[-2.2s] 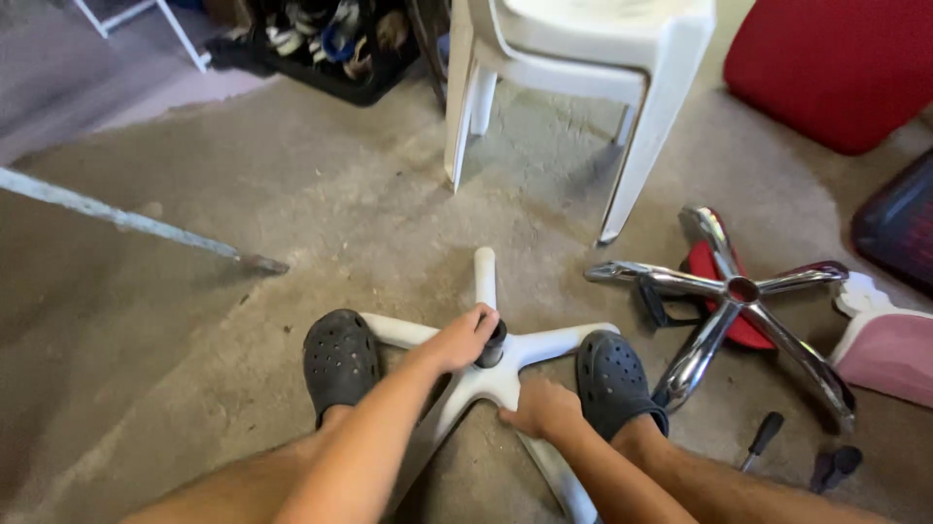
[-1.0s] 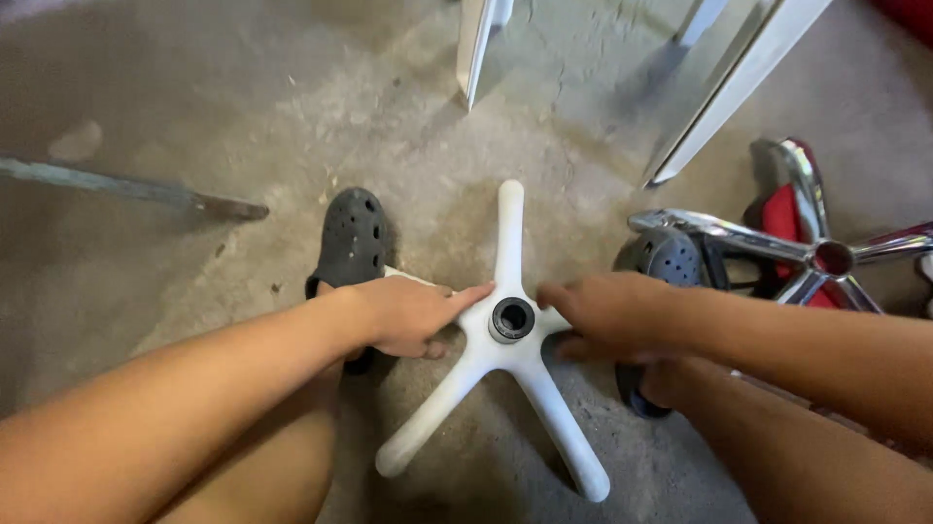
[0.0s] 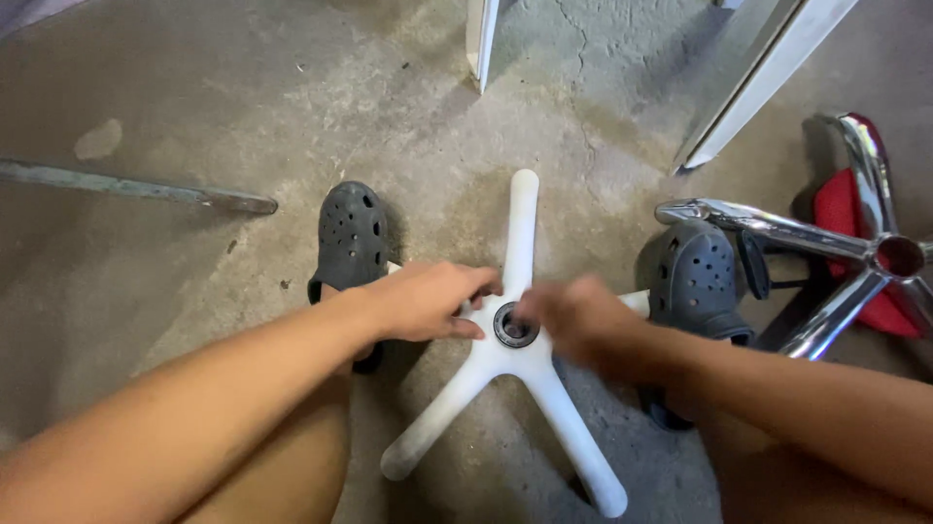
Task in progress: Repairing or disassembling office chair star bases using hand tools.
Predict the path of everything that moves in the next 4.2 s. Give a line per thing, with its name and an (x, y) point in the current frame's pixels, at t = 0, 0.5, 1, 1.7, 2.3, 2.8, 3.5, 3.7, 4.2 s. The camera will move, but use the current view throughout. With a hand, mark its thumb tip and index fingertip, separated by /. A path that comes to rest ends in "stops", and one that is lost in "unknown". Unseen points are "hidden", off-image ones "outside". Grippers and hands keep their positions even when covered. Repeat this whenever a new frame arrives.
white five-legged chair base: (513, 338) (515, 337) (522, 336) outside outside outside (500, 295) stops
small metal screwdriver bit: hidden hidden hidden outside outside outside (514, 295) (509, 299) (499, 303)
left hand: (478, 339)/(491, 296) (503, 350)/(506, 301) (507, 352)/(500, 317) unknown
right hand: (528, 323)/(533, 320) (545, 344)/(537, 311) (562, 292)/(567, 290) outside outside outside (517, 318)/(515, 311) (517, 320)/(510, 316) (515, 324)/(509, 316)

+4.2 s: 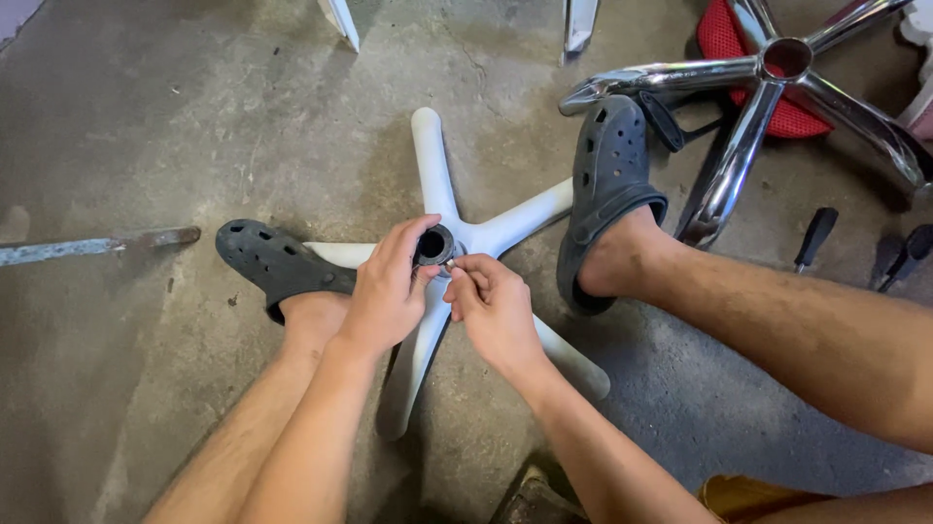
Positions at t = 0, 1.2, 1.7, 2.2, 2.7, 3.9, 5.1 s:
black-handled screwdriver: (813, 242) (813, 242) (813, 242) (813, 242) (813, 242) (813, 242) (840, 241)
small metal screwdriver bit: (450, 265) (455, 260) (461, 255) (468, 250) (464, 240) hidden (404, 242)
left hand: (436, 268)/(434, 216) (437, 268)/(434, 218) (445, 267)/(435, 217) (459, 265)/(424, 220) (459, 265)/(422, 218) (436, 270)/(437, 240) (467, 259)/(402, 234)
right hand: (455, 275)/(449, 271) (458, 261)/(457, 261) (458, 262)/(460, 258) (476, 257)/(475, 243) (452, 247)/(459, 243) (444, 269)/(466, 230) (862, 128)/(891, 128)

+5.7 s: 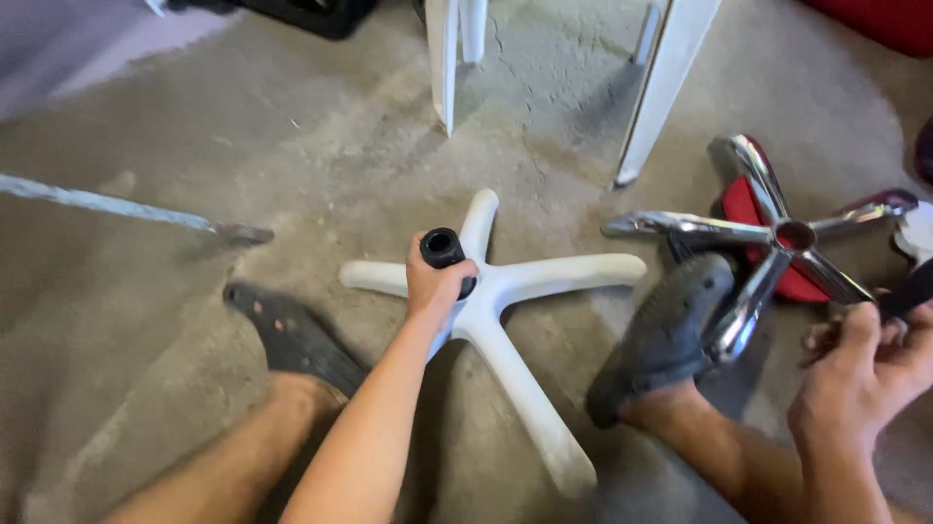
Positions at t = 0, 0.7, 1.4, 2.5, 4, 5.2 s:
white five-legged chair base: (469, 291) (474, 350) (519, 341) (549, 347) (464, 356) (445, 370)
black-handled screwdriver: (892, 300) (750, 371) (648, 406) (679, 331) (562, 341) (508, 299)
left hand: (472, 267)/(444, 243) (456, 306)/(457, 278) (488, 355)/(463, 279) (577, 338)/(555, 275) (469, 350)/(458, 306) (401, 310)/(417, 302)
right hand: (860, 314)/(885, 305) (668, 353)/(754, 332) (659, 398)/(648, 409) (642, 319)/(652, 306) (545, 346)/(552, 326) (500, 296)/(491, 295)

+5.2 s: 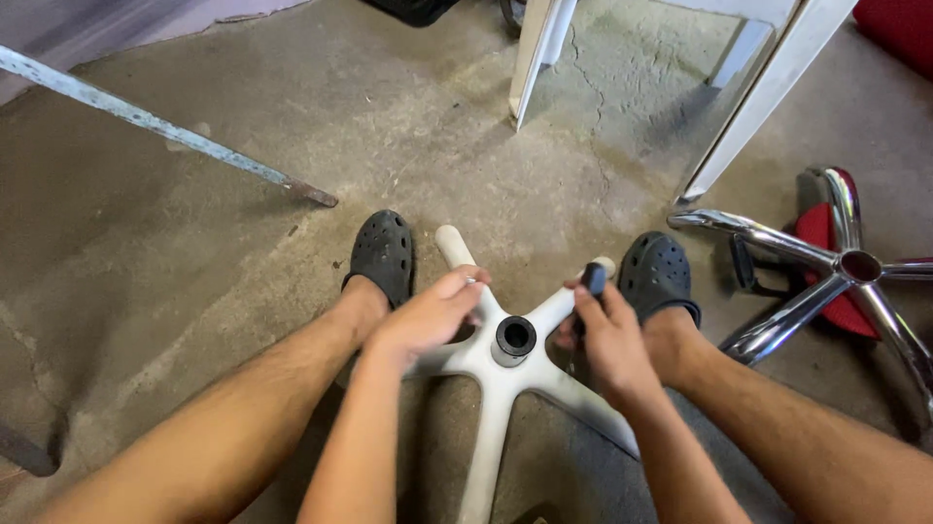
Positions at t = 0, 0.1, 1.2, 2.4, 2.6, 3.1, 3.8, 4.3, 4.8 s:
white five-legged chair base: (507, 360) (507, 360) (507, 360) (525, 341) stops
black-handled screwdriver: (586, 295) (593, 298) (639, 336) (585, 413) (587, 413) (584, 413) (586, 411) (603, 405) (597, 414)
small metal screwdriver bit: (472, 281) (487, 291) (539, 313) (541, 356) (544, 351) (540, 350) (540, 352) (560, 343) (594, 340)
left hand: (480, 290)/(491, 286) (504, 300)/(513, 296) (518, 310)/(549, 301) (526, 349)/(528, 298) (527, 348)/(526, 298) (533, 350)/(525, 303) (535, 353)/(530, 302) (537, 360)/(527, 310) (556, 334)/(530, 311)
right hand: (579, 291)/(566, 290) (587, 288)/(578, 277) (649, 343)/(643, 341) (582, 432)/(574, 392) (581, 430)/(577, 385) (577, 425)/(571, 384) (576, 418)/(567, 384) (598, 410)/(598, 395) (587, 407)/(583, 411)

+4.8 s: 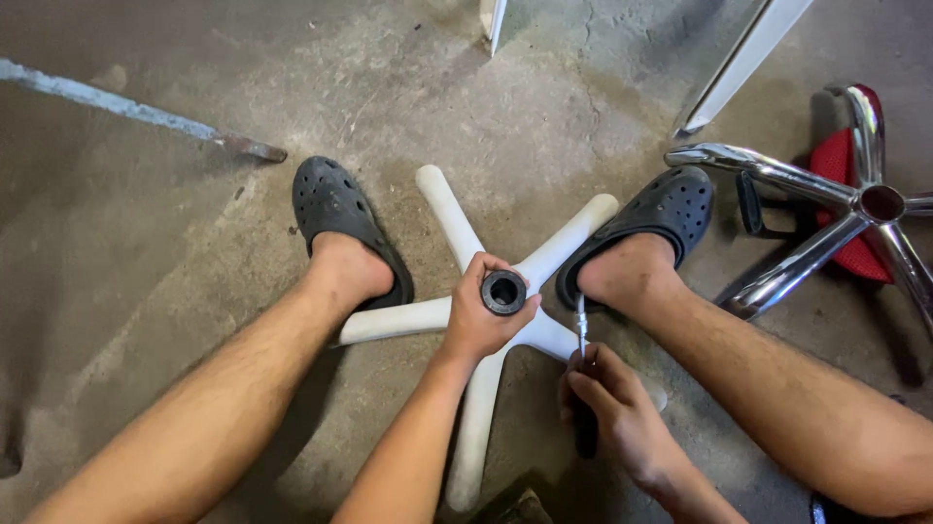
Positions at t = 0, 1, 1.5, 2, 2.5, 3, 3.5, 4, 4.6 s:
black-handled screwdriver: (585, 381) (575, 353) (594, 334) (575, 324) (530, 341) (509, 337) (496, 334) (486, 332) (489, 339)
small metal screwdriver bit: (580, 301) (509, 305) (506, 308) (495, 303) (483, 311) hidden hidden hidden hidden
left hand: (538, 298)/(508, 272) (537, 295)/(497, 276) (538, 304)/(497, 277) (535, 302)/(496, 275) (535, 299)/(496, 276) (526, 298)/(512, 304) (525, 298)/(502, 314) (522, 294)/(497, 312) (514, 284)/(497, 308)
right hand: (573, 375)/(569, 378) (578, 380)/(561, 333) (606, 354)/(609, 322) (580, 332)/(583, 325) (511, 343)/(532, 336) (478, 339)/(511, 323) (465, 347)/(493, 351) (559, 285)/(572, 285) (634, 302)/(646, 300)

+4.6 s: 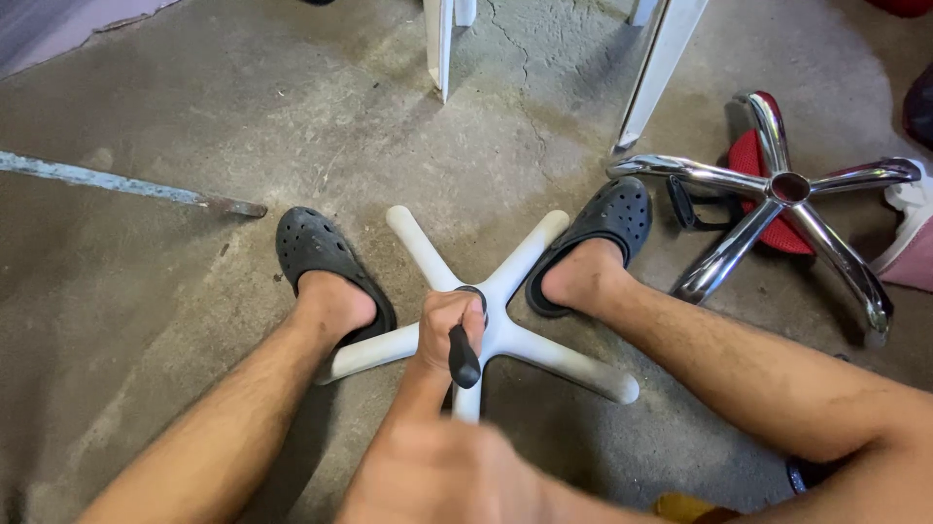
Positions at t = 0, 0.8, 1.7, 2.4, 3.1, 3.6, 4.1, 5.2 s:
white five-legged chair base: (469, 326) (471, 325) (449, 318) (445, 322) outside hidden hidden hidden
black-handled screwdriver: (462, 354) hidden (451, 291) (458, 287) (700, 483) outside outside outside
left hand: (479, 300)/(467, 324) (478, 314)/(465, 324) (467, 282)/(463, 278) (471, 281)/(466, 268) (796, 471)/(731, 447) outside outside outside
right hand: (599, 309)/(609, 305) (485, 326)/(498, 319) (422, 306)/(433, 290) (430, 301)/(441, 285) outside outside outside outside

